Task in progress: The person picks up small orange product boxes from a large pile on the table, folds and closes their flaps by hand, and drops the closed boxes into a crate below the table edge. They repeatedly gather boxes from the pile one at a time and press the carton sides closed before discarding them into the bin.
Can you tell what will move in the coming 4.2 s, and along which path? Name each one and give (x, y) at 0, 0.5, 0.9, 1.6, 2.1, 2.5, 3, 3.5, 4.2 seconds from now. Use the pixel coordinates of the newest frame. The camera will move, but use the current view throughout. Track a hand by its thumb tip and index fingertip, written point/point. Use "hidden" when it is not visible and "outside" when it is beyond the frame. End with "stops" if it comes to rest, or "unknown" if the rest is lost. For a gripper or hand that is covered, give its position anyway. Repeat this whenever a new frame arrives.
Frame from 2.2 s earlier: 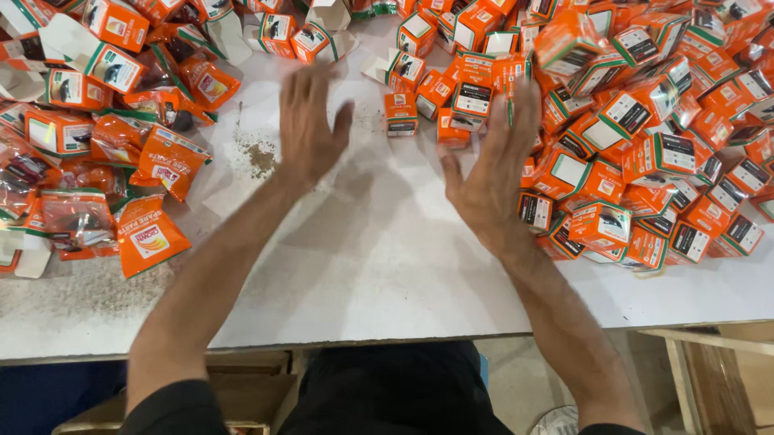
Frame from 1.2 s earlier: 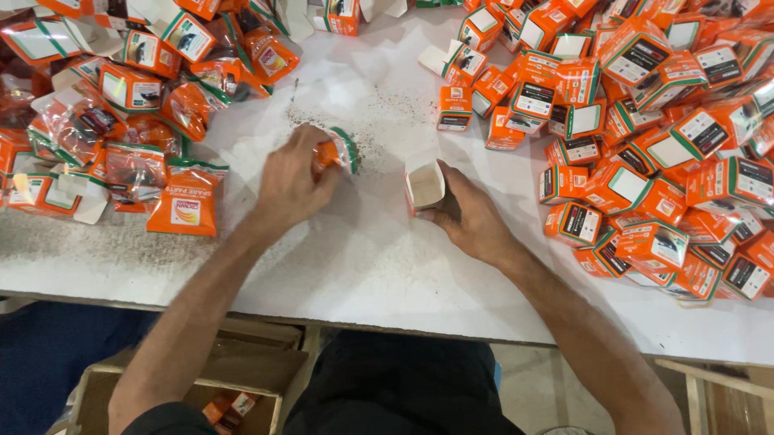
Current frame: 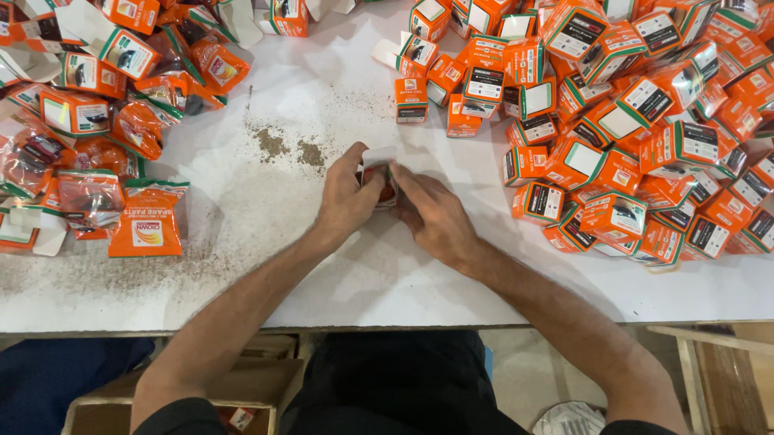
small orange carton: (380, 185) (384, 189) (385, 197) (397, 197) (350, 111) (309, 36) stops
small orange carton: (288, 17) (288, 17) (288, 17) (288, 17) (303, 24) (405, 173) (396, 182) (406, 201) (387, 188)
orange spare parts pouch: (220, 68) (220, 68) (220, 68) (220, 68) (220, 68) (220, 68) (333, 149) (394, 181) (389, 182)
left hand: (381, 169)/(378, 166) (382, 184)/(380, 178) (385, 215)/(385, 190) (381, 224)/(386, 211) (314, 0)/outside (299, 120)/(290, 76) (331, 161)/(332, 137) (385, 200)/(392, 183) (389, 171)/(377, 169)
right hand: (400, 217)/(395, 164) (401, 217)/(389, 174) (405, 216)/(410, 176) (400, 218)/(395, 160) (397, 192)/(416, 136) (395, 194)/(412, 143) (392, 209)/(400, 159) (400, 211)/(405, 170) (393, 213)/(404, 165)

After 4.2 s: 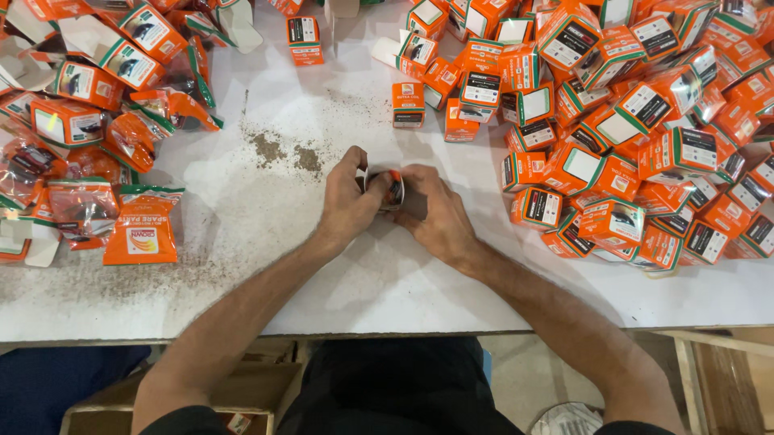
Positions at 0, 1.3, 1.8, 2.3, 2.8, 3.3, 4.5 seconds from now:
small orange carton: (305, 40) (305, 40) (365, 123) (532, 116) hidden hidden hidden
small orange carton: (385, 192) (391, 194) (388, 200) (473, 115) hidden hidden hidden
small orange carton: (416, 54) (416, 54) (416, 54) (416, 54) (418, 51) (371, 189) (387, 193)
orange spare parts pouch: (143, 228) (143, 228) (143, 228) (143, 228) (143, 228) (143, 228) (309, 167)
left hand: (386, 175)/(374, 173) (383, 217)/(383, 203) (369, 130)/(360, 103) (377, 160)/(377, 139) (429, 31)/(411, 14) (140, 200)/(66, 192) (320, 170)/(314, 143)
right hand: (391, 218)/(402, 170) (389, 218)/(405, 162) (390, 228)/(387, 182) (485, 142)/(508, 101) (542, 93)/(588, 54) (379, 209)/(386, 163) (390, 219)/(397, 176)

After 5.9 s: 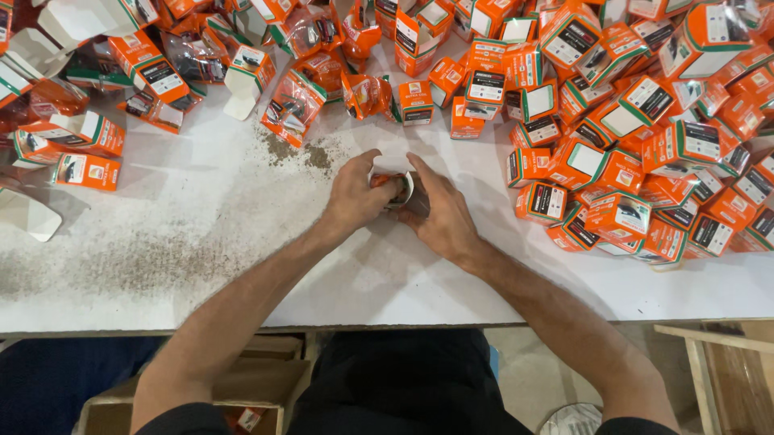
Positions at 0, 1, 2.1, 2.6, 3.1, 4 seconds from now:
small orange carton: (397, 191) (393, 191) (498, 138) stops
small orange carton: (415, 48) (415, 48) (434, 28) (408, 186) (404, 197) (388, 191)
orange spare parts pouch: (366, 94) (366, 94) hidden (384, 99) (385, 196) (381, 184)
left hand: (397, 180)/(389, 165) (394, 209)/(397, 187) (422, 33)/(428, 18) (374, 110)/(387, 69) (375, 211)/(383, 196) (373, 180)/(381, 181)
right hand: (395, 214)/(410, 161) (399, 213)/(416, 179) (422, 175)/(455, 127) (393, 210)/(410, 155) (393, 223)/(399, 180) (401, 215)/(397, 179)

